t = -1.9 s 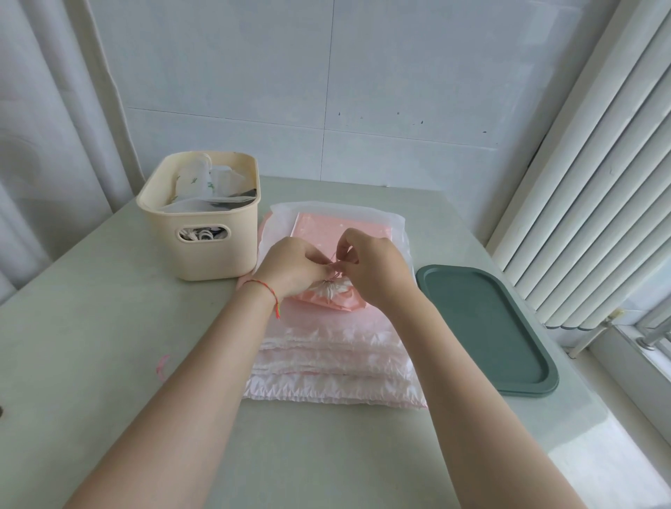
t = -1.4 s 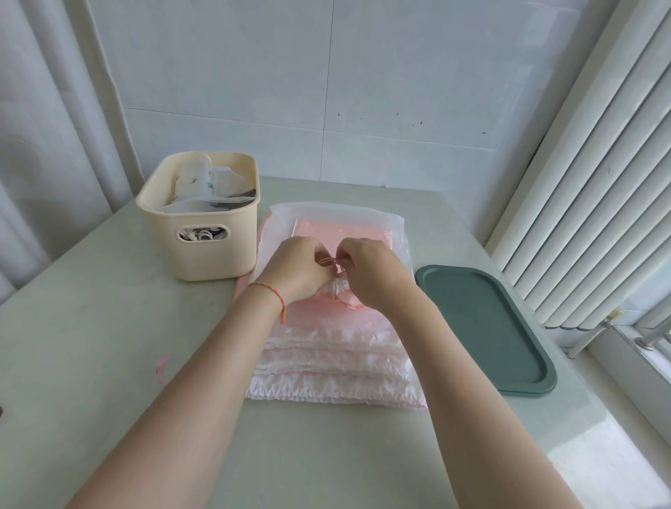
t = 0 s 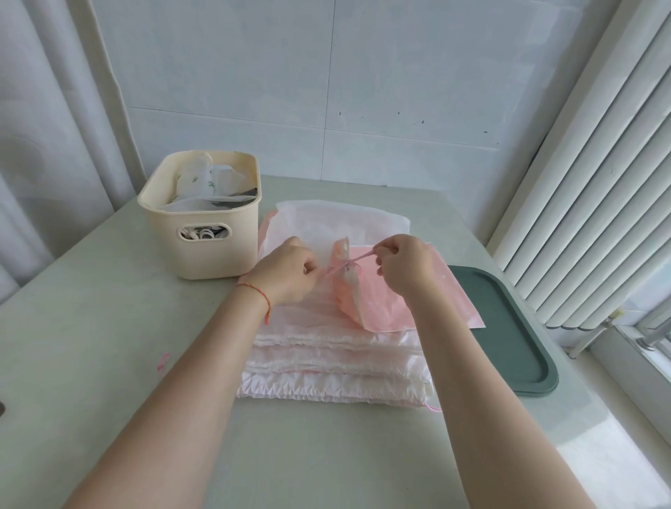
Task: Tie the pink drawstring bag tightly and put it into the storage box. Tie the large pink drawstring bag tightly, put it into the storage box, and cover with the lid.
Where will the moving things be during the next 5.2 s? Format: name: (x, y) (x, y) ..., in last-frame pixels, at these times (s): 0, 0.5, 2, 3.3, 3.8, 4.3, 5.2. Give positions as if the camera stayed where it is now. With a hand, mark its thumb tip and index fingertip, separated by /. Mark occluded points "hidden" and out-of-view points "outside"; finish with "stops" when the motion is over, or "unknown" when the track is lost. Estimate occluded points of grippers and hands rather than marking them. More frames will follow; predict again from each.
small pink drawstring bag: (390, 296) (377, 298) (346, 301) (198, 182) (209, 185) (221, 187) (214, 183)
translucent white drawstring bag: (327, 247) (327, 247) (327, 247) (327, 247) (327, 247) (327, 247) (345, 268)
left hand: (323, 268)/(306, 283) (333, 272)/(330, 272) (328, 306)/(325, 266) (188, 189)/(198, 171) unknown
right hand: (382, 251)/(372, 255) (361, 249)/(356, 249) (338, 273)/(347, 268) (214, 182)/(214, 182) unknown

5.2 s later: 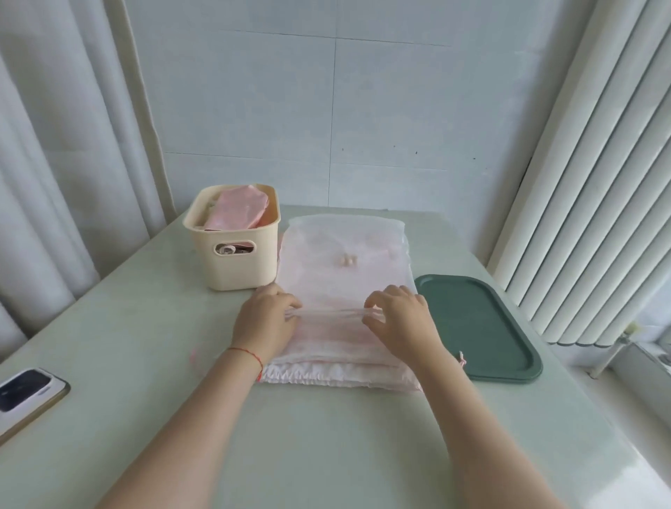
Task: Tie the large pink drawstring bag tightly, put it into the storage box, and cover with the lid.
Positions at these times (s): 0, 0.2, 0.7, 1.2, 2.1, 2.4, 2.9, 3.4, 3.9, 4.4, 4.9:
left hand: (290, 317)/(299, 309) (290, 310)/(292, 297) (295, 294)/(260, 309) (251, 280)/(244, 294) (271, 291)/(261, 309) (301, 308)/(282, 325) (265, 304)/(255, 313) (330, 201)/(321, 214) (326, 250)/(311, 265) (344, 278)/(342, 287) (353, 277)/(360, 289)
right hand: (365, 312)/(366, 302) (398, 307)/(406, 292) (407, 293)/(435, 308) (437, 273)/(443, 289) (427, 295)/(440, 319) (398, 306)/(425, 324) (397, 301)/(424, 311) (361, 250)/(366, 248) (359, 273)/(373, 291) (353, 302)/(369, 310) (347, 245)/(347, 254)

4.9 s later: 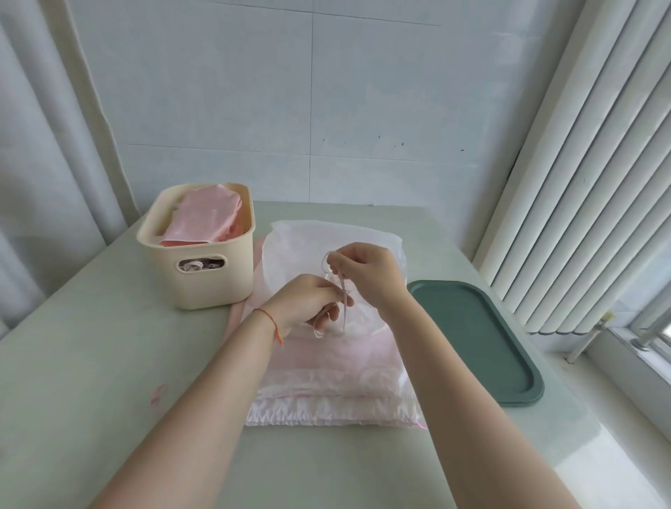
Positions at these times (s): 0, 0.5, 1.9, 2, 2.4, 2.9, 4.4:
left hand: (339, 293)/(348, 306) (336, 284)/(344, 299) (329, 303)/(331, 290) (321, 296)/(327, 285) (326, 290)/(329, 281) (322, 288)/(323, 281) (308, 263)/(315, 272)
right hand: (333, 258)/(333, 267) (395, 260)/(403, 276) (338, 300)/(336, 287) (339, 299)/(336, 287) (336, 296)/(337, 281) (326, 296)/(328, 290) (345, 303)/(344, 303)

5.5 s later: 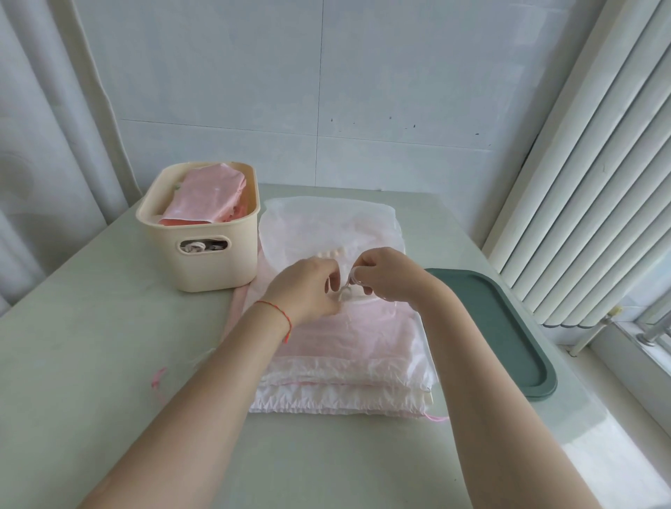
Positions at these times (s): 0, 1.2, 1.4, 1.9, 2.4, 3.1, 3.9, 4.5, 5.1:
translucent white drawstring bag: (331, 246) (352, 233) (360, 235) (352, 233) (357, 235) (360, 233) (364, 235) (331, 232) (333, 236)
left hand: (344, 300)/(335, 289) (325, 274)/(333, 273) (337, 282)/(329, 265) (324, 263)/(324, 270) (335, 255)/(335, 271) (347, 266)/(337, 296) (346, 271)/(333, 283) (338, 255)/(325, 278) (339, 254)/(340, 274)
right hand: (360, 274)/(354, 283) (352, 270)/(353, 271) (347, 263)/(348, 265) (360, 265)/(355, 270) (374, 246)/(368, 249) (380, 246)/(375, 251) (362, 275)/(364, 284) (378, 271)/(381, 279) (342, 273)/(358, 287)

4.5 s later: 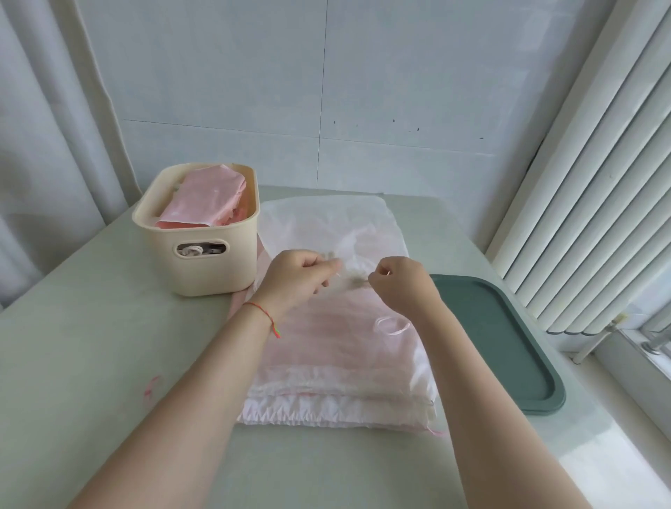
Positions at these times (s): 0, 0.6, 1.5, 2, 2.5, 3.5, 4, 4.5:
translucent white drawstring bag: (332, 237) (334, 241) (338, 242) (342, 239) (348, 234) (382, 252) stops
left hand: (340, 261)/(325, 285) (340, 260)/(341, 280) (329, 260)/(339, 273) (331, 257)/(321, 256) (325, 260)/(325, 253) (353, 278)/(341, 265) (343, 272)/(338, 267) (334, 255)/(323, 277)
right hand: (380, 278)/(383, 286) (343, 280)/(359, 294) (348, 265)/(346, 266) (329, 272)/(345, 268) (337, 251)/(339, 250) (347, 269)/(343, 273) (343, 267)/(347, 276) (346, 276)/(338, 275)

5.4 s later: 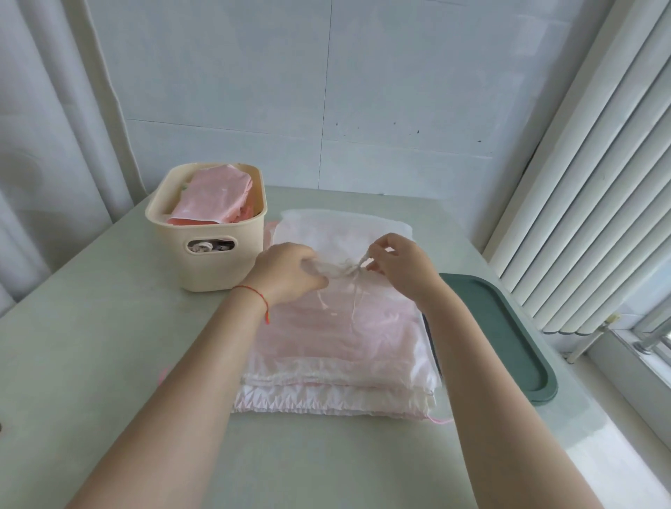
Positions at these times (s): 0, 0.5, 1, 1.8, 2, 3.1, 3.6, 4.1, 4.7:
translucent white drawstring bag: (342, 254) (349, 286) (347, 295) (340, 284) (344, 282) (352, 291) (350, 211) (217, 200) (217, 205)
left hand: (328, 276)/(311, 274) (322, 264)/(308, 249) (347, 287)/(339, 290) (340, 256)/(329, 266) (338, 259)/(337, 253) (334, 270)/(335, 241) (234, 198)/(222, 192) (186, 173)/(193, 156) (181, 226)/(207, 216)
right hand: (371, 246)/(370, 251) (363, 274)/(374, 278) (355, 341)/(366, 293) (355, 272)/(362, 275) (369, 267)/(367, 264) (347, 288)/(361, 281) (374, 199)/(360, 170) (233, 175)/(218, 168) (241, 220)/(231, 204)

